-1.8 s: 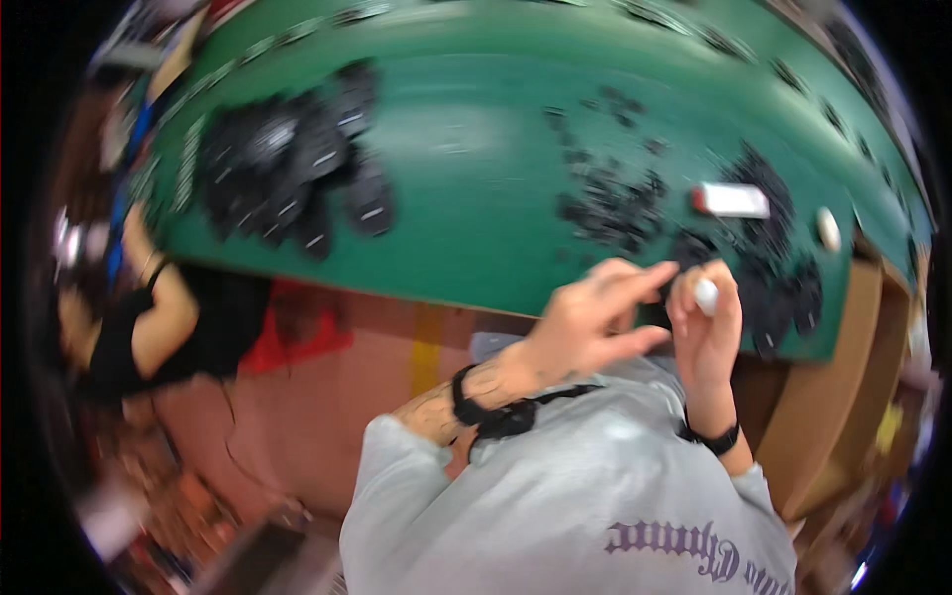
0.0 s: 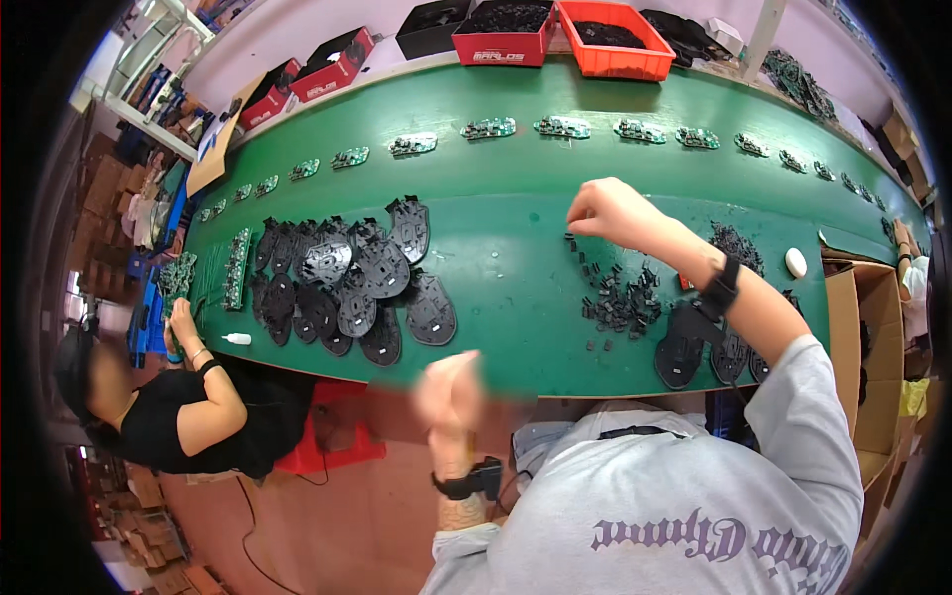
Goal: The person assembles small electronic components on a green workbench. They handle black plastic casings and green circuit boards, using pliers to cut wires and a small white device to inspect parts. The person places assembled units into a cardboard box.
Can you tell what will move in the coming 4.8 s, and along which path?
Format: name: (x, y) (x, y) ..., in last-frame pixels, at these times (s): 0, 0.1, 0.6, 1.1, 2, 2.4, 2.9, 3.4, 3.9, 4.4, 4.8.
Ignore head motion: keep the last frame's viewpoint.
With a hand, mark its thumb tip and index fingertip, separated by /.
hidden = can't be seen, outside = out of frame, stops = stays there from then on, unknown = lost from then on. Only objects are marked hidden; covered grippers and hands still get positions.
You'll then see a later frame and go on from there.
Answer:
black plastic mouse base: (680, 345) (680, 345) (686, 349) (694, 342) (730, 250) (725, 173) (752, 173) stops
bunch of green circuit boards: (698, 138) (698, 138) (698, 138) (698, 138) (698, 138) (698, 138) (698, 138) (747, 157) (805, 157) (829, 157) (846, 177)
tiny black plastic part: (570, 237) (587, 248) (654, 294) (713, 340) hidden hidden hidden hidden hidden hidden hidden
left hand: (465, 366)/(470, 357) (564, 371)/(582, 362) (683, 340)/(691, 305) (678, 329)/(680, 299) (650, 307)/(656, 267) (526, 356)/(528, 328) (552, 359)/(564, 345) (534, 365)/(542, 350) (519, 364)/(522, 351) (511, 361)/(510, 351) (513, 358)/(512, 348)
right hand: (588, 231)/(587, 223) (570, 237)/(568, 231) (724, 216)/(722, 211) (719, 348)/(719, 339) (730, 243)/(719, 226) (715, 166)/(708, 156) (758, 174)/(760, 151) (762, 170)/(759, 151) (809, 177)/(811, 154) (831, 176)/(832, 161) (846, 191)/(851, 180)

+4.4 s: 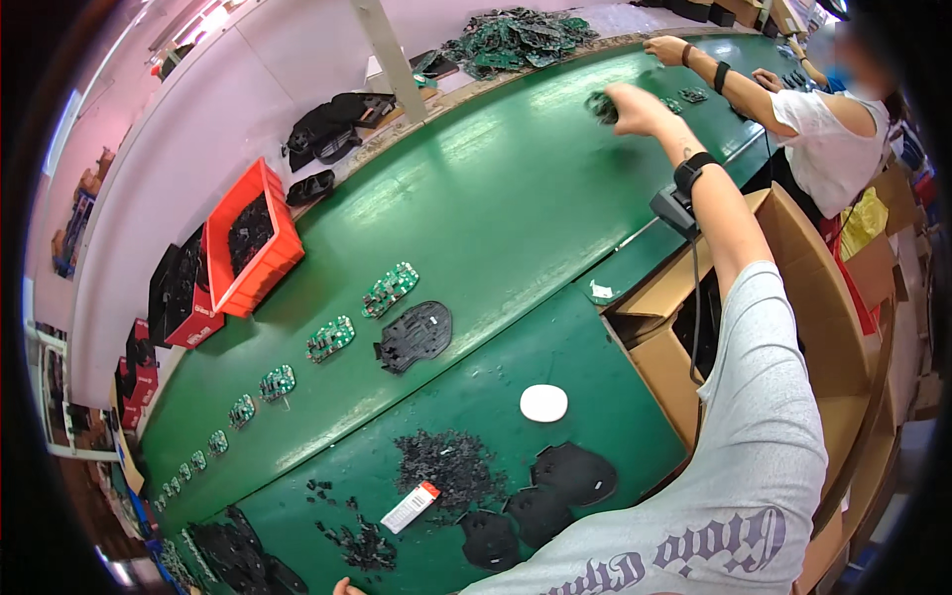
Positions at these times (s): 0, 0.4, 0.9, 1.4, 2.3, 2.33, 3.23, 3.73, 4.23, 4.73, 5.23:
bunch of green circuit boards: (602, 107) (645, 108) (703, 110) (646, 101) (640, 127) (641, 126) (594, 121) (573, 180) (577, 259) (315, 522) outside
left hand: (349, 587)/(346, 579) (348, 586)/(345, 579) (348, 585)/(344, 579) (348, 583)/(343, 577) (346, 585)/(347, 580) (346, 585)/(347, 580) (354, 582)/(353, 577) (356, 582)/(355, 577) (356, 573)/(353, 569) outside/(288, 558) outside/(264, 587)
right hand: (620, 128)/(613, 104) (657, 124)/(658, 100) (696, 96)/(685, 96) (653, 121)/(658, 91) (651, 146)/(655, 116) (649, 147)/(653, 116) (602, 142)/(601, 114) (552, 185)/(581, 175) (587, 283)/(581, 225) (336, 541)/(299, 500) outside/(261, 581)

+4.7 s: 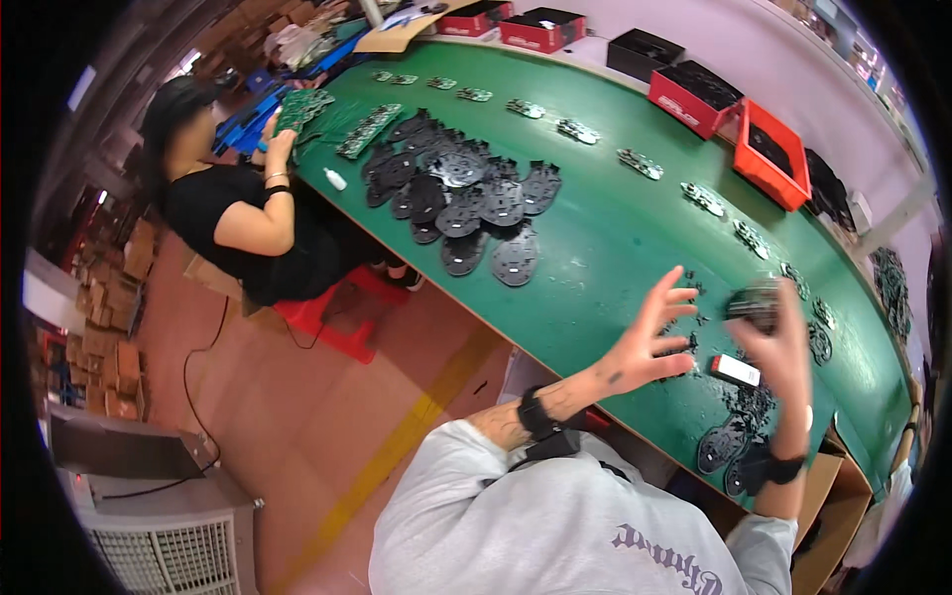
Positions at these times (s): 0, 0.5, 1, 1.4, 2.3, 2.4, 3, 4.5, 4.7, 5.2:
bunch of green circuit boards: (757, 306) (499, 247) (300, 155) (323, 151) (330, 149) (330, 149) (330, 149) hidden hidden hidden
tiny black plastic part: hidden hidden hidden hidden hidden hidden hidden (730, 313) (815, 361) (758, 442)
left hand: (682, 353)/(669, 272) (478, 234)/(479, 220) (312, 153)/(283, 151) (333, 152)/(313, 138) (326, 147)/(325, 164) (325, 145)/(330, 157) (321, 132)/(333, 146) (688, 450)/(708, 445) (711, 459)/(738, 442) (712, 422)/(727, 404)
right hand: (744, 328)/(763, 287) (608, 311)/(622, 237) (595, 363)/(587, 350) (597, 367)/(588, 355) (596, 363)/(588, 352) (595, 361)/(587, 351) (594, 362)/(586, 352) (733, 320)/(732, 313) (812, 386)/(817, 368) (761, 450)/(760, 448)

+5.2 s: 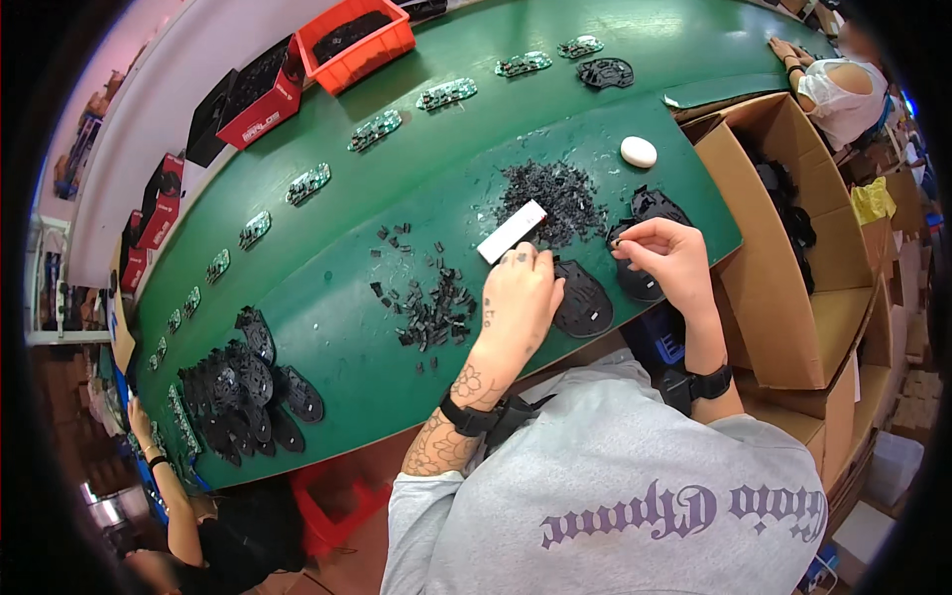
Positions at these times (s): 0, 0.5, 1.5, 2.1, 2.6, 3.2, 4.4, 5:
black plastic mouse base: (580, 297) (530, 298) (516, 248) (565, 88) (585, 83) stops
black plastic mouse base: (637, 274) (637, 274) (637, 274) (637, 274) (637, 274) (633, 295) (375, 380) (407, 328)
left hand: (557, 283)/(546, 256) (512, 299)/(486, 288) (457, 331)/(404, 300) (382, 381)/(378, 364) (462, 355)/(471, 338) (637, 279)/(640, 250) (385, 363)/(362, 339) (426, 309)/(401, 274)
right hand: (626, 245)/(624, 242) (551, 275)/(551, 270) (531, 218)/(519, 204) (557, 78)/(569, 66) (605, 23)/(608, 20) (752, 203)/(743, 201) (444, 257)/(440, 251) (452, 286)/(440, 266)

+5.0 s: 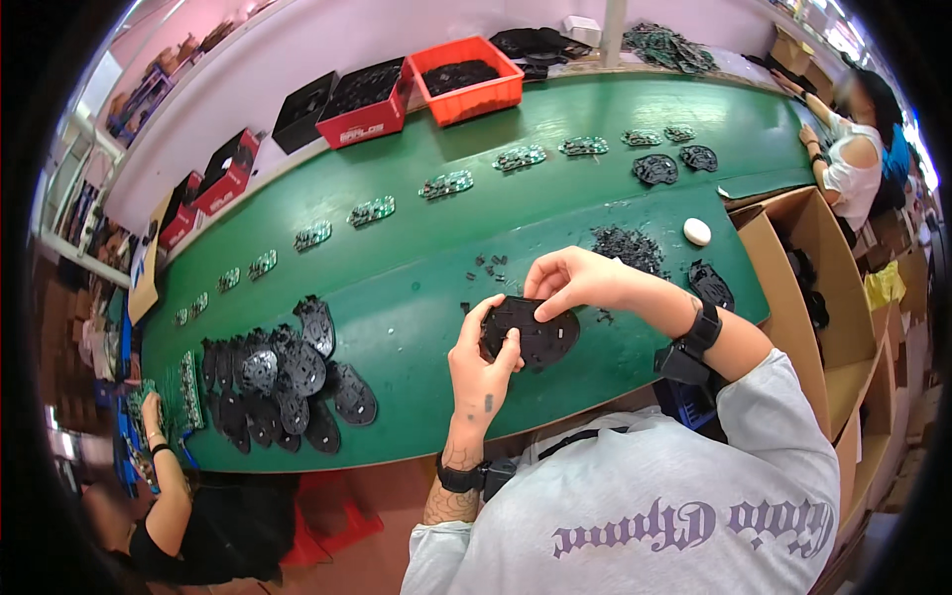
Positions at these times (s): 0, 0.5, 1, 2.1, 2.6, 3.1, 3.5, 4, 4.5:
black plastic mouse base: (531, 332) (612, 171) (655, 183) stops
white oval earbud case: (696, 231) (696, 231) (696, 232) (642, 336) (639, 333) (641, 340) (638, 341) (638, 334) (614, 319)
white earbud: hidden hidden hidden (645, 334) (643, 327) hidden hidden hidden (626, 327)
left hand: (517, 332)/(498, 298) (456, 361)/(437, 332) (492, 368)/(494, 342) (620, 339)/(654, 318) (631, 356)/(638, 305) (634, 358)/(641, 313) (626, 353)/(641, 321) (634, 350)/(637, 309) (601, 319)/(612, 301)
right hand: (542, 317)/(531, 299) (591, 166)/(583, 156) (687, 237)/(687, 215) (688, 308)/(686, 299) (648, 341)/(654, 319) (647, 341)/(655, 331) (642, 341)/(647, 323) (634, 324)/(641, 316) (639, 279)/(623, 290)

